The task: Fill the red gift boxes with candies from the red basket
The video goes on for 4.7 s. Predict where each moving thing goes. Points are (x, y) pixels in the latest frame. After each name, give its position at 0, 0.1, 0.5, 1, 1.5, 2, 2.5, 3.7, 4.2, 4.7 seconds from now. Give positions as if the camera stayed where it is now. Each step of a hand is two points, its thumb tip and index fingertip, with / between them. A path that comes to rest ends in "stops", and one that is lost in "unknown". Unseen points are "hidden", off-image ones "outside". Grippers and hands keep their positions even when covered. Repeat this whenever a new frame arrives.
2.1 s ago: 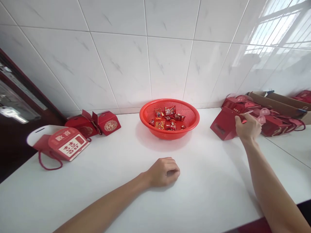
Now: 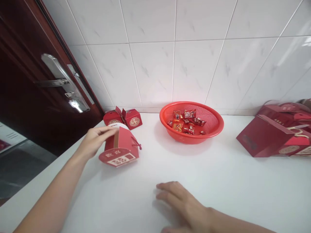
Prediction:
red gift box with rope handles: hidden (132, 156) (177, 153) (180, 162) (179, 163) (184, 166) (180, 168) (176, 164) (173, 165) (171, 165)
right hand: (164, 230)/(157, 199) (170, 205)/(165, 180) (195, 163)/(190, 146) (192, 168)/(192, 146) (194, 168)/(192, 146) (193, 168)/(193, 145) (187, 183)/(197, 145) (192, 154)/(186, 153) (187, 158)/(183, 158) (187, 160)/(183, 158)

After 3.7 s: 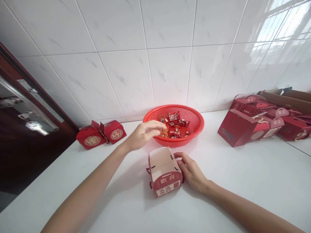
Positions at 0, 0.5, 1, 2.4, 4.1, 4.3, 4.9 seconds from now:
left hand: (160, 131)/(168, 131) (177, 115)/(176, 113) (174, 115)/(172, 120) (167, 123)/(164, 123) (165, 117)/(163, 116) unknown
right hand: (178, 159)/(173, 159) (175, 164)/(171, 165) (175, 166)/(171, 164) (177, 168)/(170, 164) (177, 168)/(171, 165) (177, 167)/(171, 165) (177, 168)/(171, 167)

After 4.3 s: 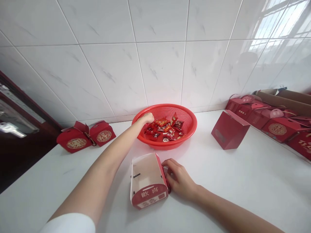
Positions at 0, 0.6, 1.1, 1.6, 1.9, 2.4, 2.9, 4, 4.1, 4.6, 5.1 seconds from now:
right hand: (167, 173)/(160, 171) (167, 174)/(161, 173) (167, 174)/(161, 176) (167, 175)/(162, 177) (168, 175)/(163, 178) stops

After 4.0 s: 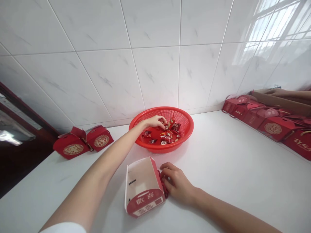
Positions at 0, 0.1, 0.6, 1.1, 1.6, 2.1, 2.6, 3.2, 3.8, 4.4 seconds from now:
left hand: (166, 129)/(166, 126) (168, 135)/(168, 130) (158, 137)/(161, 134) (150, 144)/(153, 142) (144, 143)/(149, 140) (155, 147)/(161, 148) (156, 131)/(155, 129) (157, 133)/(159, 128) (153, 134)/(156, 132) (151, 143)/(150, 139)

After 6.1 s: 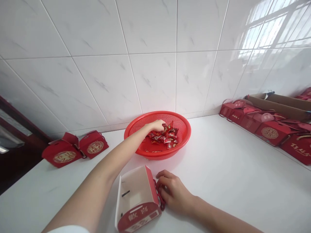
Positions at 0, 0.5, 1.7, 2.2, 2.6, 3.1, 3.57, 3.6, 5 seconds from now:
red gift box with rope handles: (138, 201) (138, 200) (139, 199) (145, 195) (147, 195) (148, 195) (147, 195) (147, 195) (136, 205)
handful of red wrapped candies: (159, 130) (157, 133) (152, 123) (118, 144) (117, 152) (113, 155) (119, 184) (120, 184) (124, 150)
dark red candy packet with white emblem: hidden hidden (158, 127) (131, 143) (133, 150) (125, 155) hidden hidden (123, 157)
left hand: (167, 130)/(166, 129) (165, 135)/(165, 132) (157, 122)/(160, 117) (129, 135)/(132, 129) (128, 144)/(132, 134) (122, 148)/(129, 141) (134, 180)/(137, 176) (135, 182)/(139, 177) (136, 137)/(134, 142)
right hand: (163, 190)/(157, 195) (163, 189)/(157, 195) (163, 189)/(158, 196) (162, 189)/(157, 195) (161, 186)/(157, 190) (161, 182)/(158, 186) (160, 184)/(158, 188) (160, 184)/(158, 188) (131, 144)/(136, 147)

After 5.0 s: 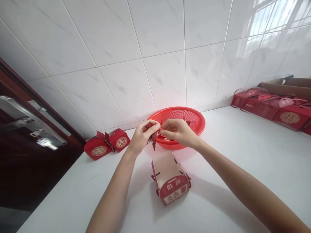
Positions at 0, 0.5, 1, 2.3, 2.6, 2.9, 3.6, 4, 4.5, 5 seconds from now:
handful of red wrapped candies: (154, 136) (151, 136) (150, 132) (145, 135) (145, 134) (142, 133) (146, 135) (146, 143) (139, 145) (146, 147)
dark red candy packet with white emblem: (154, 142) (152, 142) (151, 134) (156, 129) (156, 127) (157, 129) (157, 128) (161, 139) (169, 173) (160, 179)
left hand: (162, 125)/(159, 129) (159, 124)/(155, 131) (148, 118)/(149, 125) (159, 133)/(152, 140) (158, 130)/(153, 138) (159, 130)/(156, 133) (163, 131)/(158, 138) (163, 146)/(162, 143) (152, 144)/(155, 144) (160, 126)/(156, 139)
right hand: (158, 131)/(162, 133) (156, 125)/(160, 128) (154, 142)/(158, 134) (157, 126)/(161, 128) (159, 125)/(163, 125) (157, 127)/(160, 127) (158, 130)/(162, 129) (161, 130)/(165, 130) (167, 162)/(165, 176) (151, 150)/(158, 146)

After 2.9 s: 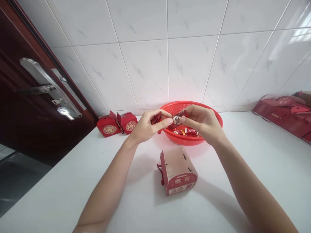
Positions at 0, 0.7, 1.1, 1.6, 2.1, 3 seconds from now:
handful of red wrapped candies: (157, 121) (162, 124) (160, 133) (153, 133) (160, 136) (158, 130)
dark red candy packet with white emblem: (177, 120) (178, 120) (184, 132) (181, 168) (171, 172) (171, 172)
left hand: (176, 122)/(172, 124) (182, 124)/(172, 130) (178, 139)/(176, 136) (167, 135)/(168, 135) (180, 117)/(171, 130) (176, 121)/(174, 118)
right hand: (177, 118)/(179, 119) (178, 121)/(180, 121) (182, 122)/(185, 123) (179, 156)/(175, 169) (166, 140)/(173, 138) (182, 122)/(173, 122)

